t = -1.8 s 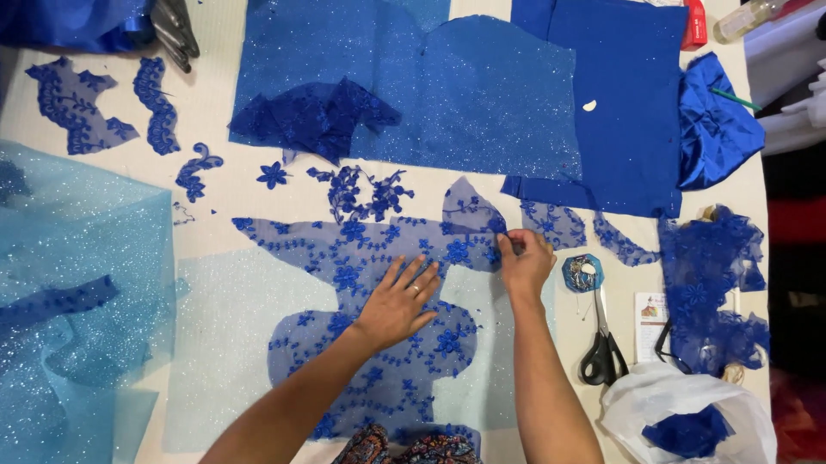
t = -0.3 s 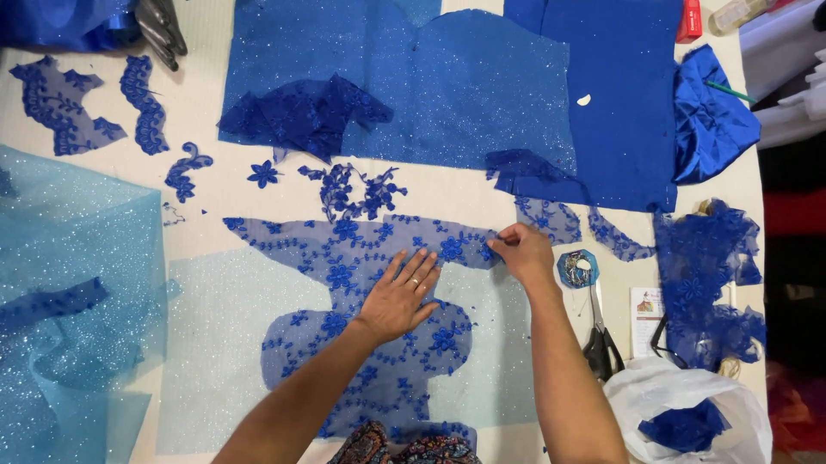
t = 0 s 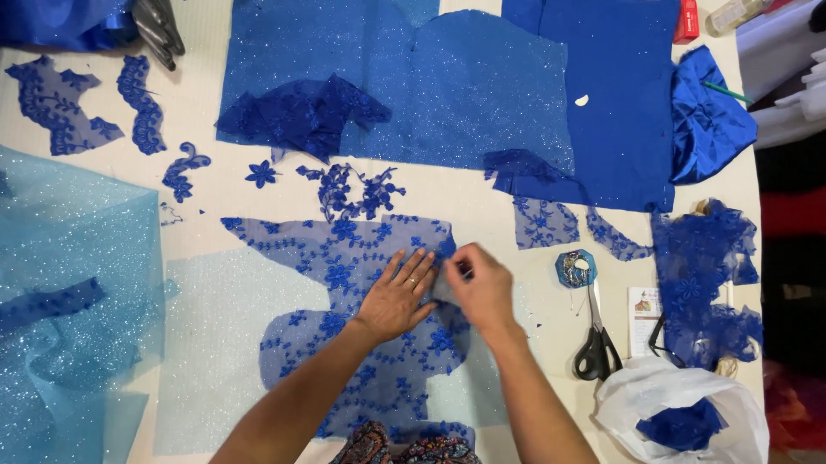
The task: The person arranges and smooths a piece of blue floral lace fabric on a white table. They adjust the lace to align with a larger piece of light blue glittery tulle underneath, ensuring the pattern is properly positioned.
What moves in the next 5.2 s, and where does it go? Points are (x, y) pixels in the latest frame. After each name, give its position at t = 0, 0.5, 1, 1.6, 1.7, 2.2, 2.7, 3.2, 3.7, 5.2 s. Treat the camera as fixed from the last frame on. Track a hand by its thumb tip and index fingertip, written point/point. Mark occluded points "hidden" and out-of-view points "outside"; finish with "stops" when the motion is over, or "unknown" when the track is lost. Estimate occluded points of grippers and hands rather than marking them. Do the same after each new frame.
large blue floral lace piece: (364, 313) (359, 315) (359, 315) (359, 317) (358, 317) (359, 316) (362, 316) (362, 316) (358, 324) (365, 330)
left hand: (438, 307)/(434, 270) (407, 321)/(417, 301) (433, 309)/(427, 268) (431, 311)/(423, 283) (430, 310)/(429, 278) (428, 293)/(425, 266) (410, 282)/(413, 264) (405, 279)/(408, 271) (445, 309)/(424, 273) (381, 371)/(384, 335)
right hand: (445, 265)/(449, 265) (383, 308)/(383, 296) (384, 367)/(417, 345) (456, 337)/(453, 335) (464, 332)/(460, 329) (450, 337)/(451, 335) (547, 293)/(549, 287) (489, 284)/(487, 271) (433, 302)/(434, 284) (413, 359)/(402, 339)

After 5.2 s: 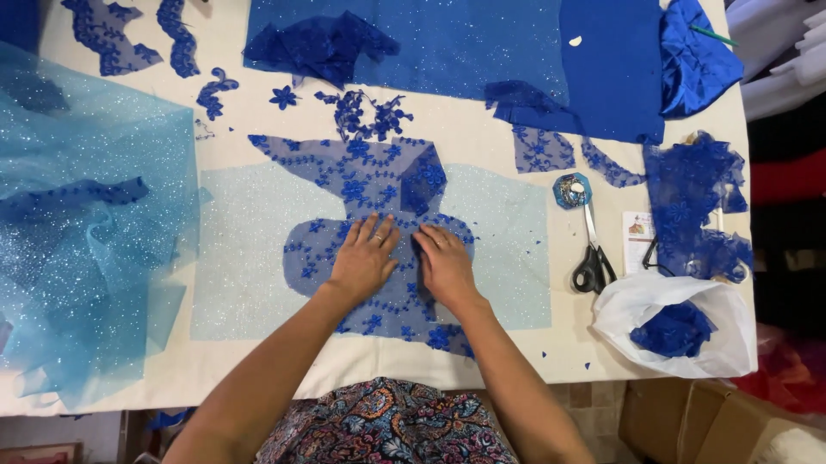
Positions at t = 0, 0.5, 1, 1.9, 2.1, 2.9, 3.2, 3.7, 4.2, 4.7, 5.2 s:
left hand: (396, 260)/(398, 233) (354, 319)/(360, 289) (358, 335)/(369, 305) (268, 308)/(254, 282) (267, 312)/(247, 285) (307, 334)/(329, 313) (304, 331)/(327, 312) (307, 327)/(313, 319) (324, 333)/(317, 330) (329, 332)/(319, 328) (331, 330)/(320, 331)
right hand: (424, 254)/(415, 236) (426, 322)/(411, 309) (418, 371)/(399, 344) (545, 319)/(561, 306) (544, 318)/(561, 305) (466, 282)/(468, 292) (464, 286)/(467, 296) (480, 333)/(488, 334) (477, 350)/(482, 344) stops

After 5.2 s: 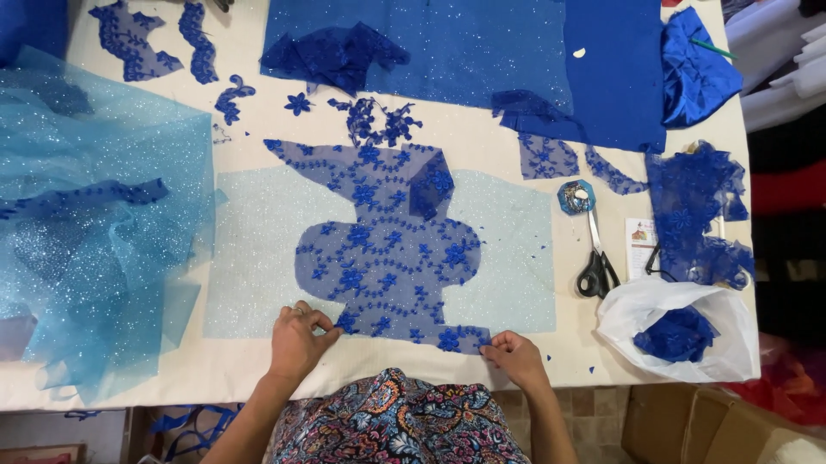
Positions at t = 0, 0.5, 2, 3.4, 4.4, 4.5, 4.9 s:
left hand: (340, 331)/(329, 332) (343, 317)/(328, 322) (392, 263)/(394, 233) (371, 272)/(361, 240) (310, 274)/(291, 266) stops
right hand: (483, 348)/(489, 352) (512, 318)/(516, 323) (516, 140)/(521, 136) (421, 214)/(423, 199) (381, 298)/(380, 279) (382, 303)/(380, 283) (401, 299)/(402, 281)

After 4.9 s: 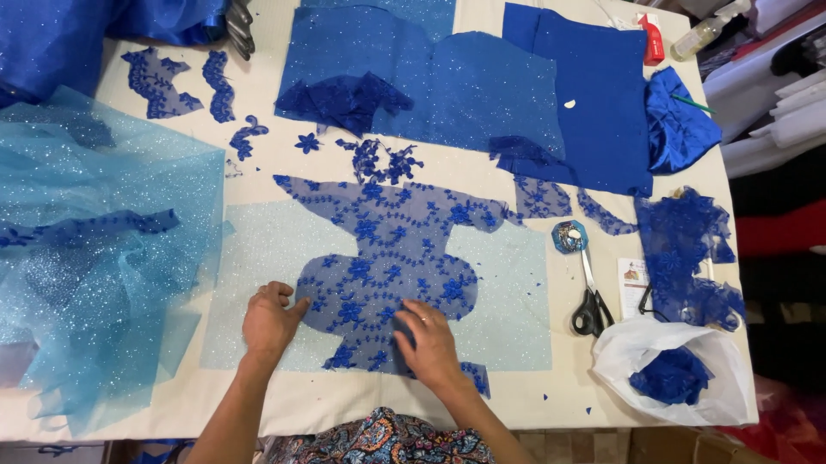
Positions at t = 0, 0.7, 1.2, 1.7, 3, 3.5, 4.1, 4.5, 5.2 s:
large blue floral lace piece: (388, 275) (391, 275) (392, 274) (390, 273) (389, 271) (384, 273) (386, 265) (377, 265) (351, 262)
light blue glittery tulle panel: (381, 289) (376, 290) (376, 289) (372, 289) (358, 288) (352, 287) (350, 288) (348, 287) (322, 297)
left hand: (309, 299)/(289, 295) (412, 350)/(411, 302) (417, 359)/(416, 305) (421, 349)/(417, 305) (461, 257)/(459, 267) (456, 295)/(435, 284) (451, 293)/(432, 282) (415, 289)/(415, 283) (305, 285)/(306, 276)
right hand: (398, 333)/(399, 315) (549, 327)/(562, 328) (538, 323)/(541, 325) (525, 315)/(526, 313) (466, 310)/(465, 305) (461, 332)/(456, 326) (458, 204)/(467, 203) (440, 199)/(442, 199) (379, 161)/(375, 165)

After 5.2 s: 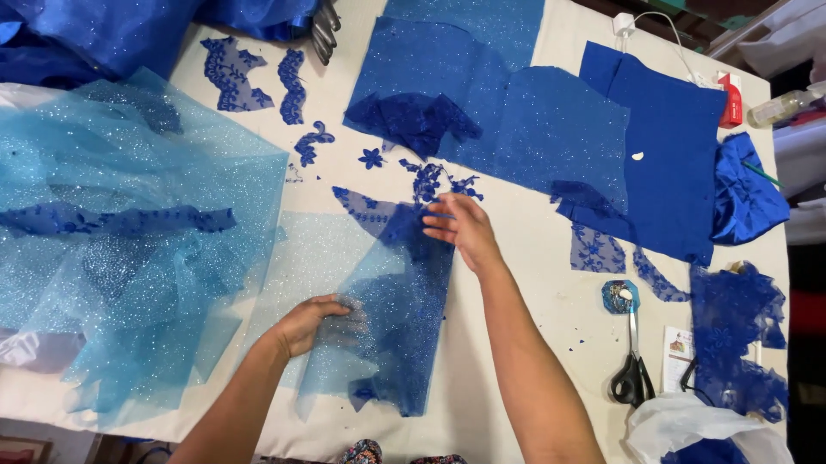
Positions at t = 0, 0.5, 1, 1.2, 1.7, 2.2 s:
light blue glittery tulle panel: (359, 320) (362, 313) (353, 308) (354, 302) stops
right hand: (449, 197)/(441, 198) (412, 258)/(425, 244) (427, 179)/(419, 175) (415, 249)/(411, 235) (390, 264)/(388, 246) (386, 267)/(385, 248)

